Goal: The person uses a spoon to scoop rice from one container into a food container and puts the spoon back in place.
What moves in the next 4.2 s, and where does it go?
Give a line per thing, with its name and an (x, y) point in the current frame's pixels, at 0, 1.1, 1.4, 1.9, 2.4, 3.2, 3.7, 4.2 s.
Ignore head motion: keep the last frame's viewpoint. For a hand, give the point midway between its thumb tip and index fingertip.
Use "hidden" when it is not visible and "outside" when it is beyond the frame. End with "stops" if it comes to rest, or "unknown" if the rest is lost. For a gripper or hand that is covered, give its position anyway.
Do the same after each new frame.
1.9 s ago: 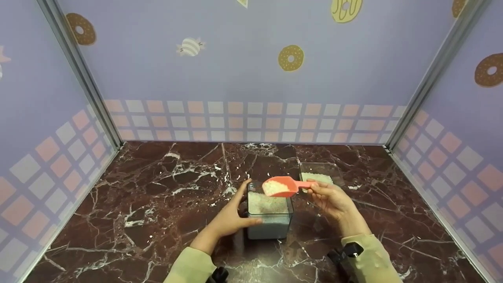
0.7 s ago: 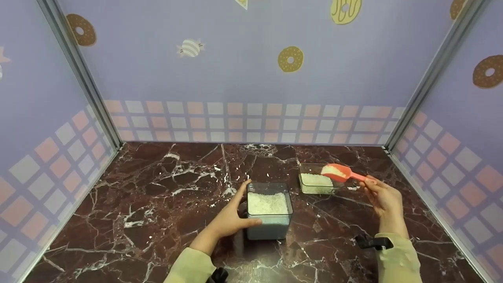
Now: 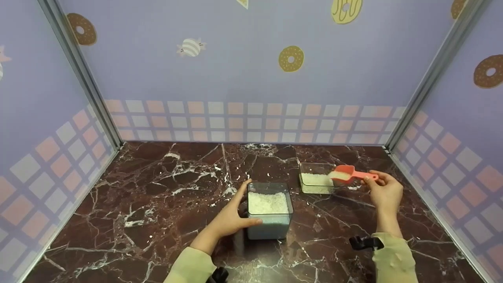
red plastic scoop: (348, 174) (341, 171) (339, 171) (333, 166) (318, 167) (285, 192) (279, 199) (270, 201)
right hand: (365, 169) (354, 167) (355, 169) (354, 168) (340, 165) (303, 183) (293, 188) (285, 191)

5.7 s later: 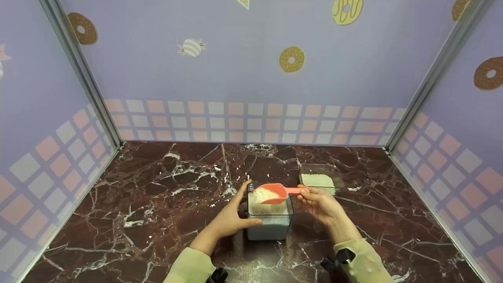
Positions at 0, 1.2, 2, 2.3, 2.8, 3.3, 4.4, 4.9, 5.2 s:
red plastic scoop: (278, 193) (322, 171) (332, 175) (332, 174) (332, 173) (330, 168) (295, 181) (284, 195) (282, 200)
right hand: (296, 186) (342, 172) (345, 172) (343, 170) (346, 170) (348, 171) (318, 173) (299, 185) (293, 190)

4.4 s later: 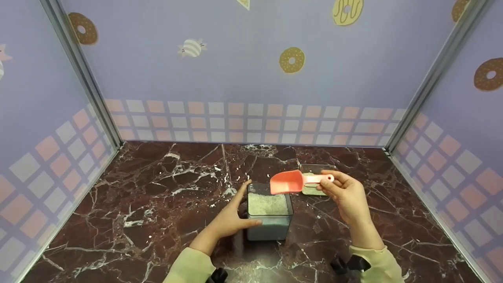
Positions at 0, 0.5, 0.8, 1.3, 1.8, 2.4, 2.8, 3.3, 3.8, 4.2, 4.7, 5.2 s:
red plastic scoop: (295, 182) (284, 195) (282, 200) (273, 203) (269, 203) (272, 198) (274, 196) (278, 191) (300, 178) (332, 167) (349, 176) (347, 174)
right hand: (318, 173) (299, 185) (293, 190) (287, 192) (286, 190) (291, 188) (294, 186) (297, 185) (320, 175) (353, 170) (365, 172) (356, 169)

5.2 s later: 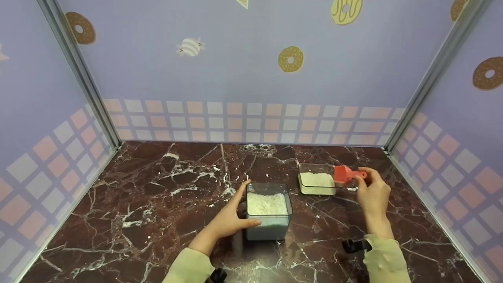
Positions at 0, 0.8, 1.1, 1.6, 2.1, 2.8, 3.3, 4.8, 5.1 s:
red plastic scoop: (346, 174) (341, 169) (329, 166) (314, 168) (296, 179) (280, 194) (272, 196) (272, 193) (275, 192)
right hand: (355, 168) (358, 167) (351, 167) (337, 166) (318, 171) (293, 186) (286, 186) (293, 184) (293, 184)

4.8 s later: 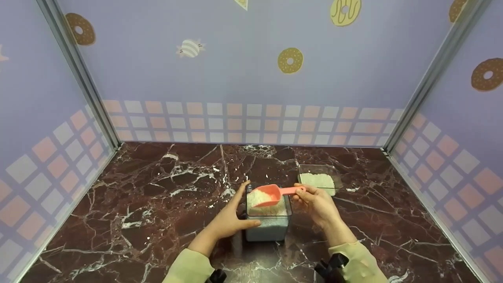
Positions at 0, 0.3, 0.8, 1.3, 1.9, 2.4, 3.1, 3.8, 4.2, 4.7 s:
red plastic scoop: (271, 194) (274, 193) (283, 188) (316, 173) (331, 175) (333, 174) (332, 170) (316, 166) (298, 178) (289, 197)
right hand: (292, 185) (292, 185) (303, 182) (337, 172) (346, 171) (339, 169) (349, 169) (339, 165) (323, 170) (298, 185)

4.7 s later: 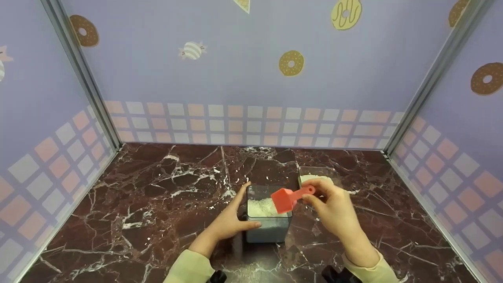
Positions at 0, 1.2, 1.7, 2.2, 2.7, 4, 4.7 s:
red plastic scoop: (289, 198) (276, 206) (272, 205) (269, 206) (272, 202) (319, 174) (346, 176)
right hand: (299, 187) (287, 192) (286, 193) (288, 193) (293, 190) (339, 173) (358, 172)

